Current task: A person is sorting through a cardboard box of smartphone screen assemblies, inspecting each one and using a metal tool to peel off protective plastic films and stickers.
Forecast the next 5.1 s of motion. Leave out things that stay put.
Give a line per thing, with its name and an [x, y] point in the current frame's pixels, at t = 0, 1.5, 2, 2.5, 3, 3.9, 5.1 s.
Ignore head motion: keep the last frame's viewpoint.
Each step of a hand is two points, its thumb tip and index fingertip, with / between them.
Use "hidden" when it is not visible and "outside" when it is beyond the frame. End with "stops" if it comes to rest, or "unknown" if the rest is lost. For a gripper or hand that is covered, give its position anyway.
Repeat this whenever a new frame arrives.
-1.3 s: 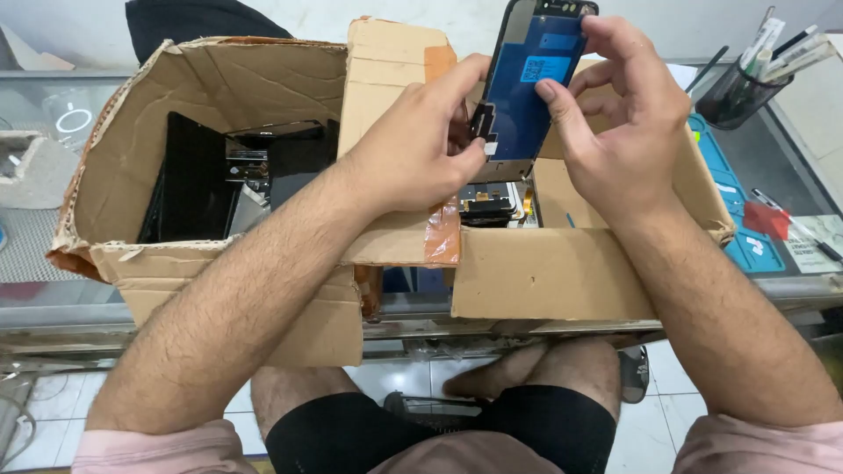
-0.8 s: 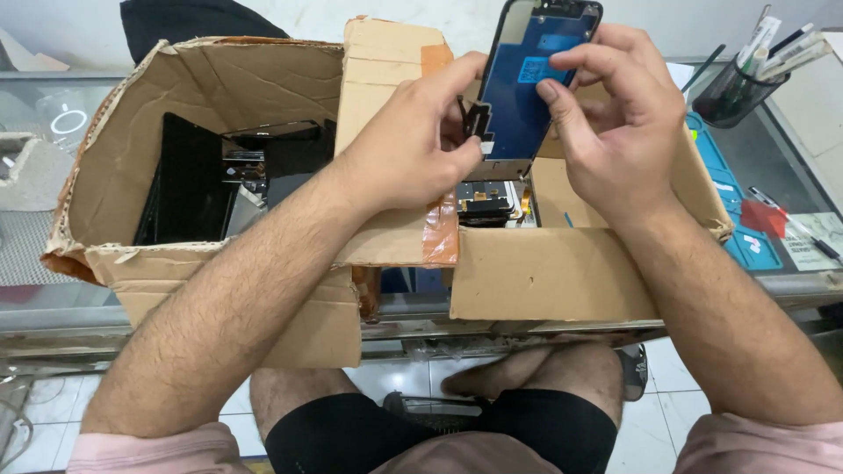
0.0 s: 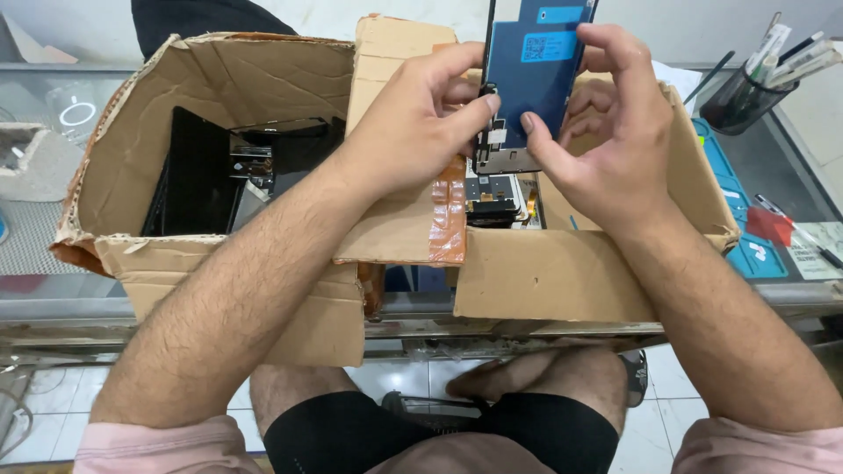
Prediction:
black-backed phone screen with QR label: [531, 79] [522, 75] [520, 73] [522, 85] [508, 55] [517, 70] [510, 68]
blue protective film: [533, 74] [525, 70] [522, 68] [525, 78] [511, 47] [521, 62] [513, 59]
left hand: [498, 100]/[523, 76] [490, 133]/[517, 51] [490, 133]/[518, 53] [489, 142]/[518, 64] [484, 106]/[491, 26] [484, 120]/[514, 43] [492, 118]/[504, 52]
right hand: [528, 115]/[581, 36] [502, 136]/[561, 47] [502, 139]/[556, 45] [537, 115]/[555, 60] [544, 124]/[567, 34] [536, 120]/[520, 101] [837, 63]/[834, 48]

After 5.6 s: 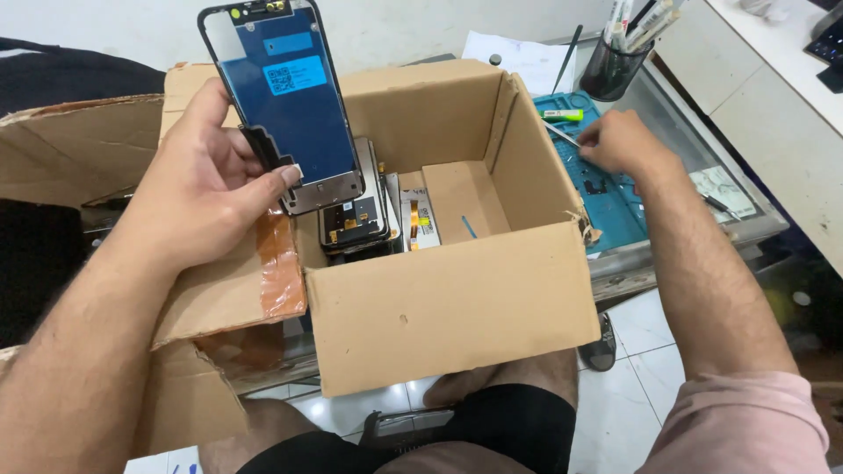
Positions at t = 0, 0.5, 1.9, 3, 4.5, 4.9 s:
blue protective film: [291, 103] [295, 106] [289, 113] [285, 117] [294, 118] [299, 117]
metal tweezers: [569, 138] [632, 48] [401, 231] [402, 231] [405, 225] [412, 186]
left hand: [299, 169]/[289, 95] [296, 163]/[283, 92] [293, 151]/[277, 93] [288, 153]/[272, 95] [296, 154]/[277, 97] [301, 160]/[271, 68]
right hand: [587, 150]/[580, 147] [614, 47]/[612, 48] [367, 209]/[367, 195] [362, 206]/[367, 197] [369, 196]/[379, 184] [402, 144]/[405, 121]

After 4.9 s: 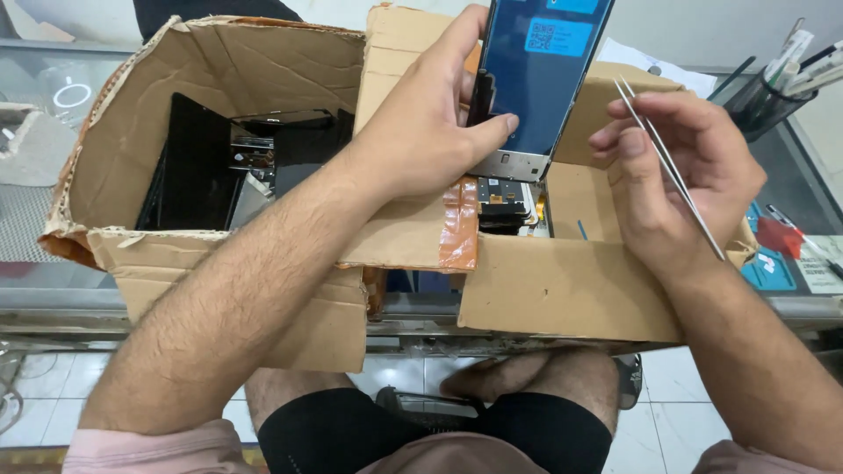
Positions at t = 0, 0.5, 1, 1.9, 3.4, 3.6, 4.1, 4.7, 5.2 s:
black-backed phone screen with QR label: [535, 82] [550, 91] [554, 93] [551, 96] [541, 99] [541, 101] [540, 101] [544, 106] [543, 117]
blue protective film: [537, 76] [552, 87] [557, 89] [553, 91] [543, 94] [544, 96] [543, 97] [545, 102] [540, 122]
metal tweezers: [669, 167] [747, 98] [726, 123] [726, 123] [708, 121] [703, 122] [693, 125] [625, 153] [606, 167]
left hand: [518, 119]/[532, 21] [526, 117]/[556, 62] [534, 107]/[557, 55] [536, 105]/[558, 53] [529, 108]/[547, 46] [530, 108]/[551, 46] [531, 109]/[552, 52] [534, 117]/[559, 76] [537, 122]/[550, 92]
right hand: [632, 126]/[638, 104] [696, 40]/[696, 9] [666, 74]/[664, 62] [667, 73]/[664, 73] [647, 79]/[648, 79] [644, 82]/[642, 81] [622, 93]/[620, 77] [563, 87]/[601, 91] [573, 95]/[600, 116]

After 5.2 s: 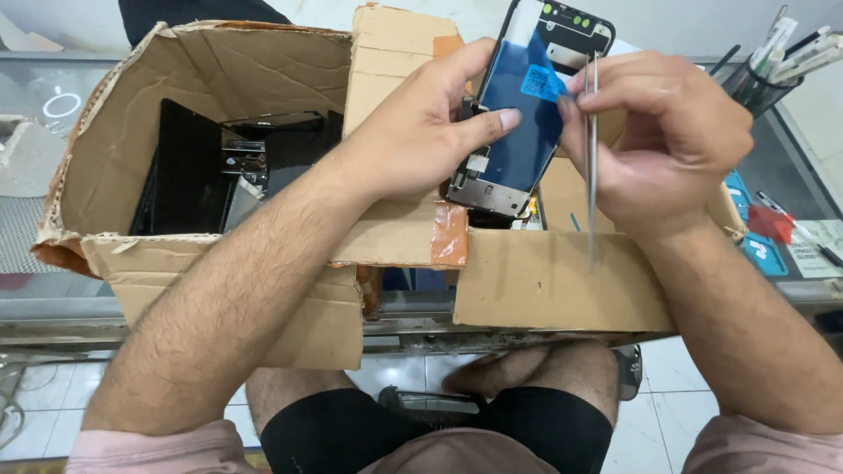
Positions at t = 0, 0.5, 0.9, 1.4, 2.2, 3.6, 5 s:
black-backed phone screen with QR label: [528, 111] [505, 118] [490, 115] [499, 118] [485, 123] [515, 109] [570, 77]
blue protective film: [526, 116] [489, 141] [464, 234] outside [751, 165] [757, 173] [757, 173]
metal tweezers: [591, 158] [580, 206] [529, 343] hidden hidden hidden hidden
left hand: [523, 116]/[534, 86] [465, 51]/[516, 89] [488, 63]/[490, 80] [492, 67]/[510, 73] [482, 74]/[499, 83] [494, 75]/[520, 63] [503, 119]/[525, 103]
right hand: [557, 88]/[584, 108] [519, 153]/[543, 148] [512, 328]/[502, 308] outside [776, 158]/[793, 151] [748, 31]/[737, 49] [583, 101]/[579, 86]

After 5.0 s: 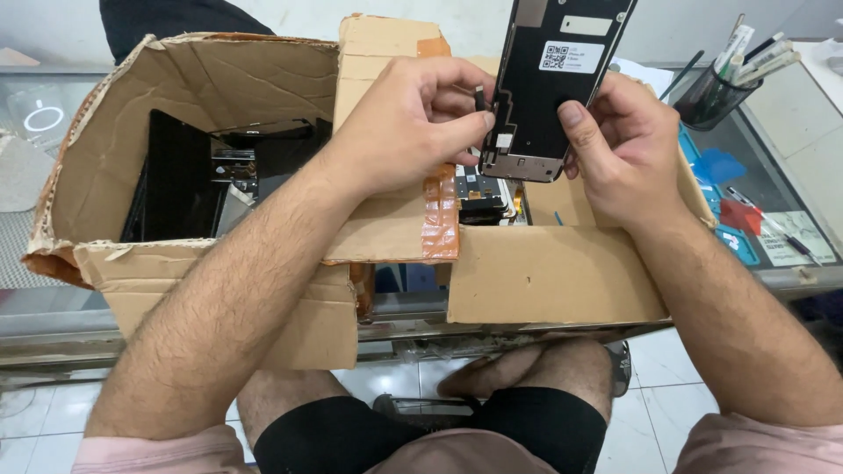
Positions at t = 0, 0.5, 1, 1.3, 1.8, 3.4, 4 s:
black-backed phone screen with QR label: [551, 82] [550, 83] [551, 81] [569, 72] [509, 96] [488, 144] hidden
left hand: [490, 122]/[510, 107] [487, 130]/[518, 107] [498, 129]/[520, 107] [498, 121]/[510, 54] [507, 146]/[531, 61] [450, 77]/[436, 90] [178, 161]/[197, 167]
right hand: [563, 104]/[559, 90] [560, 106]/[555, 87] [571, 102]/[555, 88] [595, 96]/[589, 73] [492, 209]/[521, 117] [495, 153]/[496, 156] [522, 238]/[525, 180]

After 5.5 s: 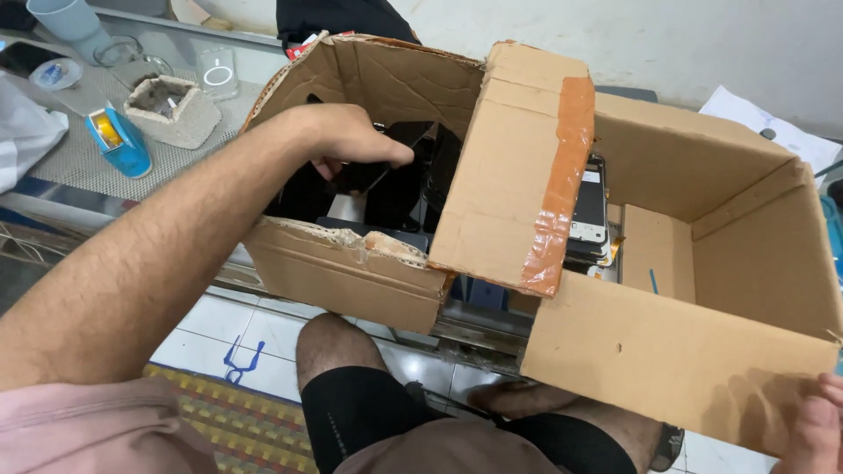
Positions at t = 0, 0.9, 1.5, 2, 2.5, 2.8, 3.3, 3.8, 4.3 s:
silver-backed phone screen with yellow sticker: [385, 155] [609, 125] [622, 120] [632, 126] [646, 152] [646, 150] [633, 127] [632, 114] [622, 107]
left hand: [405, 161]/[364, 158] [572, 106]/[635, 141] [596, 148]/[605, 162] [606, 160]/[623, 159] [594, 217]/[641, 188] [600, 209]/[630, 187] [601, 186]/[626, 161] [604, 162]/[625, 110] [597, 148]/[615, 103]
right hand: [826, 401]/[826, 384] [681, 313]/[718, 286] [553, 220]/[584, 201] [616, 192]/[611, 183] [623, 162]/[639, 162] [642, 152]/[663, 150] [679, 154]/[748, 85] [634, 166]/[644, 119] [618, 195]/[679, 97]

